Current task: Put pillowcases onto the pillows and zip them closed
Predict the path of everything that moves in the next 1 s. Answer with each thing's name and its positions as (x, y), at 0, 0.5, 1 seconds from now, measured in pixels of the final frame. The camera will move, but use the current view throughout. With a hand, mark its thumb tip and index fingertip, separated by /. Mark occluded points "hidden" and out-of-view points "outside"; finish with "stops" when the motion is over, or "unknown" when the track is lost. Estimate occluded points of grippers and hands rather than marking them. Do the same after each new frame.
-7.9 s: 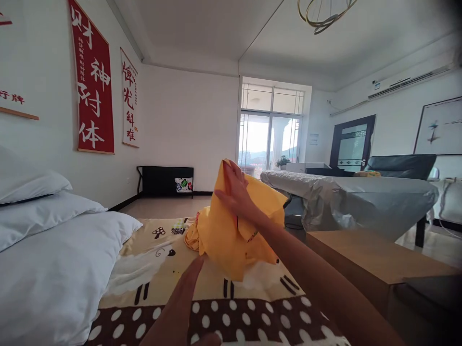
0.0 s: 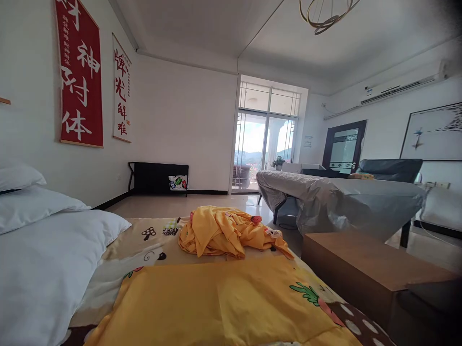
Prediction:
yellow printed pillowcase: (220, 304) (216, 291) (216, 274)

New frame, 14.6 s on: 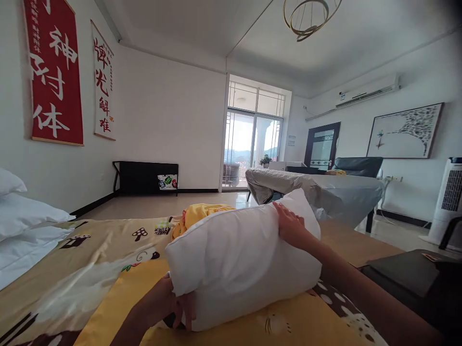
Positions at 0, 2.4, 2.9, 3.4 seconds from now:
white pillow: (242, 259) (258, 244) stops
left hand: (192, 283)/(191, 310) (194, 279)/(195, 272) (205, 297)/(215, 280) (193, 285)/(209, 269)
right hand: (268, 228)/(259, 202) (198, 264)/(196, 260) (189, 284)/(186, 266) (197, 254)/(192, 254)

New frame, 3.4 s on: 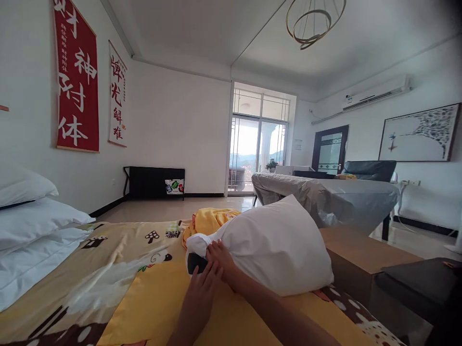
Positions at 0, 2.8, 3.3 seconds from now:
yellow printed pillowcase: (220, 317) (152, 317) (161, 321)
white pillow: (269, 247) (269, 290) (284, 288)
left hand: (208, 286)/(222, 270) (193, 279)/(198, 282) outside
right hand: (210, 256)/(205, 256) (219, 278)/(215, 279) (213, 288)/(210, 285)

